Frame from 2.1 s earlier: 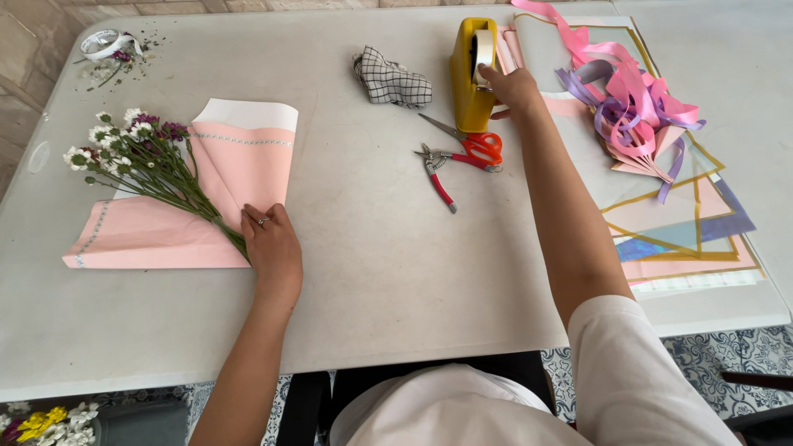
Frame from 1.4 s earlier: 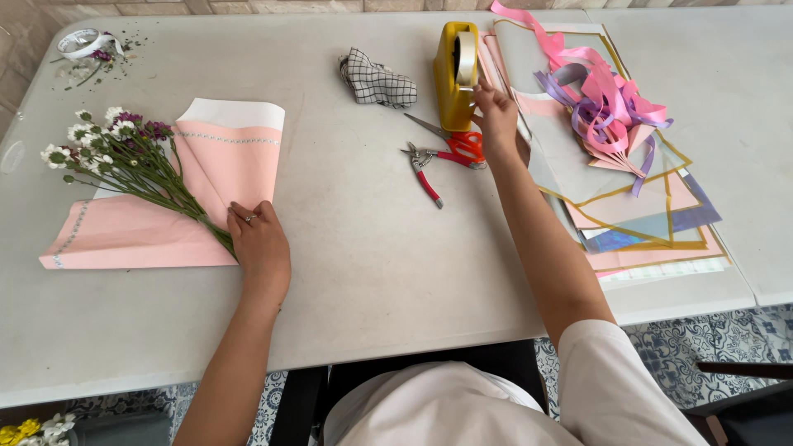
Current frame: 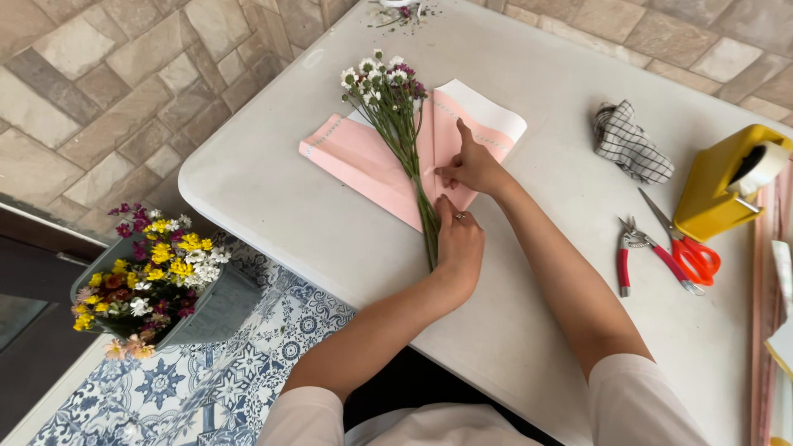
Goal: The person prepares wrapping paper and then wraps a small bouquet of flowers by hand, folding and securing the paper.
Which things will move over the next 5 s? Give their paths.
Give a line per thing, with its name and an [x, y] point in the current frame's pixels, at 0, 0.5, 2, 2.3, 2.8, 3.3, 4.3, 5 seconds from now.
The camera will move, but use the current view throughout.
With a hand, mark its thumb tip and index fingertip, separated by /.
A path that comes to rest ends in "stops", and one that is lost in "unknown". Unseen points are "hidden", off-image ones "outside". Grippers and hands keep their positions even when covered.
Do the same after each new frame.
pink wrapping paper: [419, 155] [418, 158] [427, 150] [427, 120] [408, 124] [397, 130] [404, 132] [405, 129]
small flower bouquet: [401, 134] [401, 134] [401, 134] [406, 131] [410, 144] [402, 150] [408, 154] [400, 150]
left hand: [460, 230]/[458, 221] [458, 233]/[462, 223] [412, 190]/[361, 179] [418, 191]/[398, 177] [418, 192]/[405, 183] [411, 197]/[403, 195] [439, 201]/[426, 165] [416, 192]/[378, 176]
right hand: [439, 173]/[455, 123] [433, 175]/[461, 133] [463, 177]/[469, 183] [429, 183]/[440, 176] [421, 184]/[427, 172] [418, 196]/[405, 188] [469, 171]/[435, 141] [424, 188]/[423, 148]

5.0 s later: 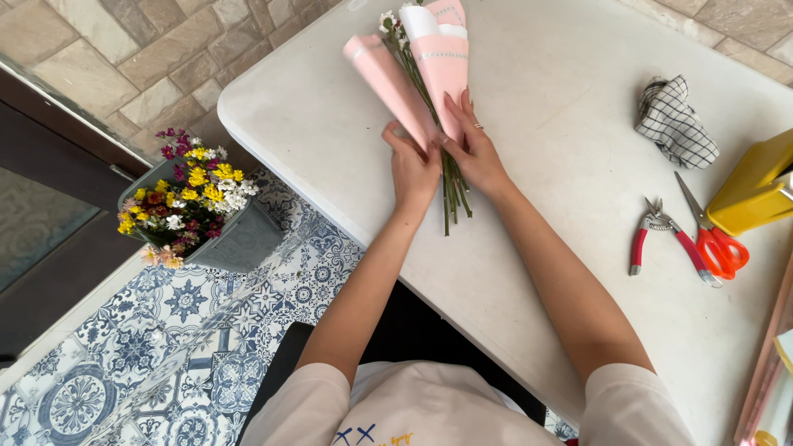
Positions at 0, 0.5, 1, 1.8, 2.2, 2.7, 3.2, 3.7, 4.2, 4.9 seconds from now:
pink wrapping paper: [431, 77] [420, 79] [408, 85] [409, 82] [410, 82] [412, 81] [436, 75] [462, 65] [447, 56] [451, 66]
small flower bouquet: [424, 99] [430, 95] [430, 98] [431, 95] [432, 98] [435, 95] [430, 82] [444, 79] [447, 86] [443, 88]
left hand: [433, 144]/[399, 123] [454, 163]/[444, 143] [455, 166]/[444, 146] [452, 164]/[437, 147] [460, 178]/[438, 152] [451, 172]/[455, 176] [433, 139]/[367, 125] [463, 124]/[464, 83] [466, 141]/[468, 106] [460, 134]/[463, 106]
right hand: [441, 140]/[446, 98] [439, 126]/[429, 95] [422, 125]/[402, 115] [412, 116]/[396, 97] [417, 110]/[407, 88] [418, 112]/[405, 88] [440, 132]/[476, 78] [475, 109]/[488, 94] [450, 116]/[457, 79] [459, 112]/[483, 76]

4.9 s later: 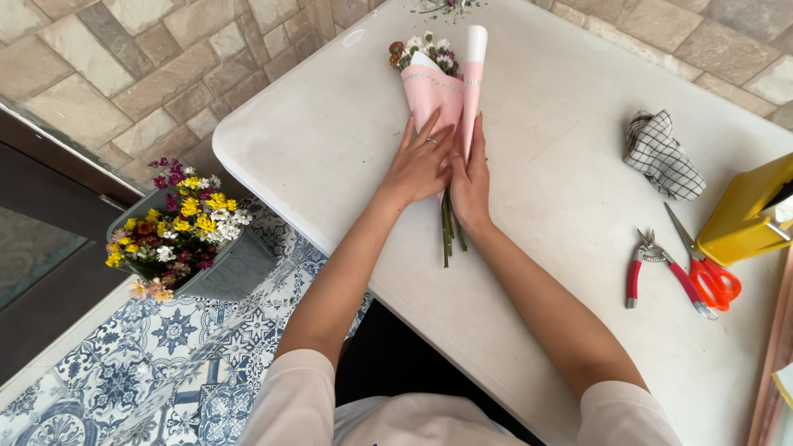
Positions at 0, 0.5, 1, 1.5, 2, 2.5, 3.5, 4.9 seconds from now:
pink wrapping paper: [444, 104] [467, 113] [460, 101] [434, 94] [431, 101] [426, 98] [438, 102] [445, 100]
left hand: [453, 167]/[455, 140] [455, 142]/[455, 128] [449, 131]/[453, 118] [454, 131]/[442, 98] [430, 120]/[418, 98] [413, 101]/[411, 102] [416, 125]/[419, 117] [447, 125]/[423, 99]
right hand: [452, 149]/[474, 114] [470, 169]/[512, 134] [461, 164]/[508, 128] [453, 156]/[453, 140] [438, 157]/[443, 133] [432, 161]/[425, 140] [427, 173]/[445, 123] [449, 189]/[473, 183]

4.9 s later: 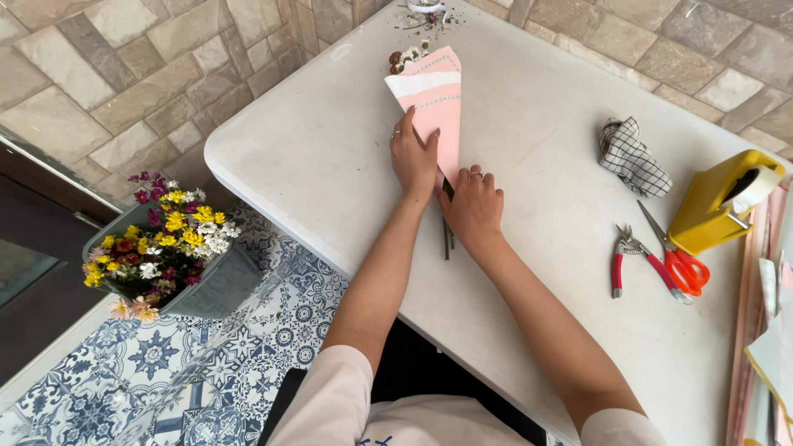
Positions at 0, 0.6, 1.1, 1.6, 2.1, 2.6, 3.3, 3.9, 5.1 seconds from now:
pink wrapping paper: [434, 109] [462, 121] [460, 113] [465, 113] [465, 113] [458, 102] [444, 107] [467, 128] [495, 180]
small flower bouquet: [432, 126] [438, 120] [439, 118] [436, 117] [436, 117] [437, 116] [436, 119] [462, 150] [495, 199]
left hand: [436, 133]/[412, 109] [445, 160]/[450, 143] [442, 150]/[447, 147] [449, 127]/[456, 115] [454, 120]/[445, 112] [452, 110]/[451, 105] [452, 111]/[458, 99] [483, 153]/[467, 108] [464, 143]/[465, 134]
right hand: [440, 193]/[463, 187] [481, 161]/[480, 161] [478, 151]/[476, 147] [476, 167]/[488, 146] [480, 164]/[484, 150] [467, 159]/[483, 132] [458, 172]/[466, 137] [471, 223]/[480, 183] [497, 276]/[493, 240]

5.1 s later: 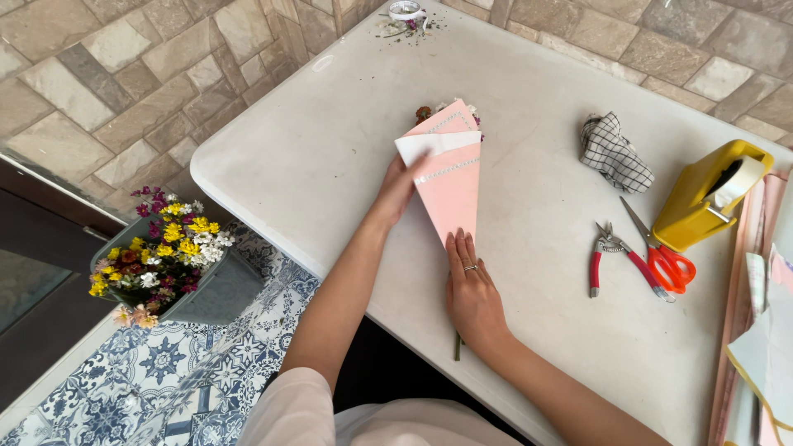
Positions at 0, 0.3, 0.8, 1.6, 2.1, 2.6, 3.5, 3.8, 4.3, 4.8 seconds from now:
pink wrapping paper: [449, 180] [449, 176] [454, 178] [463, 179] [477, 174] [485, 153] [471, 168] [473, 176] [488, 181] [502, 192]
small flower bouquet: [450, 198] [451, 197] [453, 195] [462, 197] [478, 187] [487, 167] [477, 187] [477, 192] [492, 195] [507, 205]
left hand: [413, 144]/[422, 136] [433, 167]/[405, 162] [424, 197]/[414, 179] [443, 202]/[443, 181] [478, 172]/[458, 162] [474, 161]/[473, 131] [465, 176]/[475, 162] [445, 184]/[473, 165] [462, 197]/[492, 170] [477, 210]/[506, 185]
right hand: [456, 274]/[449, 238] [459, 275]/[442, 234] [457, 275]/[442, 240] [472, 272]/[481, 256] [470, 259]/[485, 246] [486, 241]/[472, 240] [457, 222]/[470, 189] [488, 202]/[505, 171] [736, 191]/[740, 214] [724, 194]/[717, 209]

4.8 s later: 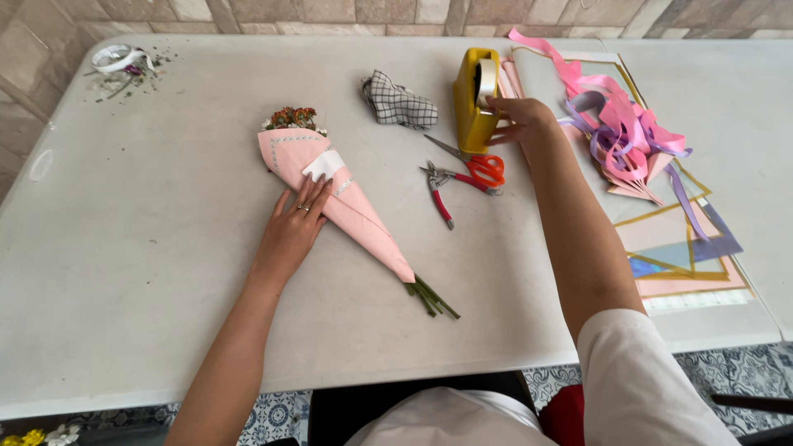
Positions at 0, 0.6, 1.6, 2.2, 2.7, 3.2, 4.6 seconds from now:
pink wrapping paper: [332, 192] [345, 199] [347, 203] stops
small flower bouquet: [344, 201] [356, 206] [358, 213] stops
piece of clear tape: hidden [487, 112] [387, 149] [342, 168] [336, 164] [322, 182] [322, 188]
left hand: [323, 220]/[331, 185] [336, 222]/[344, 190] [332, 226]/[338, 196] [325, 226]/[339, 199] [327, 228]/[339, 197] [309, 212]/[322, 193] [331, 200]/[321, 199]
right hand: [486, 98]/[490, 110] [494, 112]/[492, 130] [394, 146]/[396, 149] [343, 160]/[337, 161] [347, 163]/[334, 150] [344, 198]/[324, 162] [334, 188]/[320, 189]

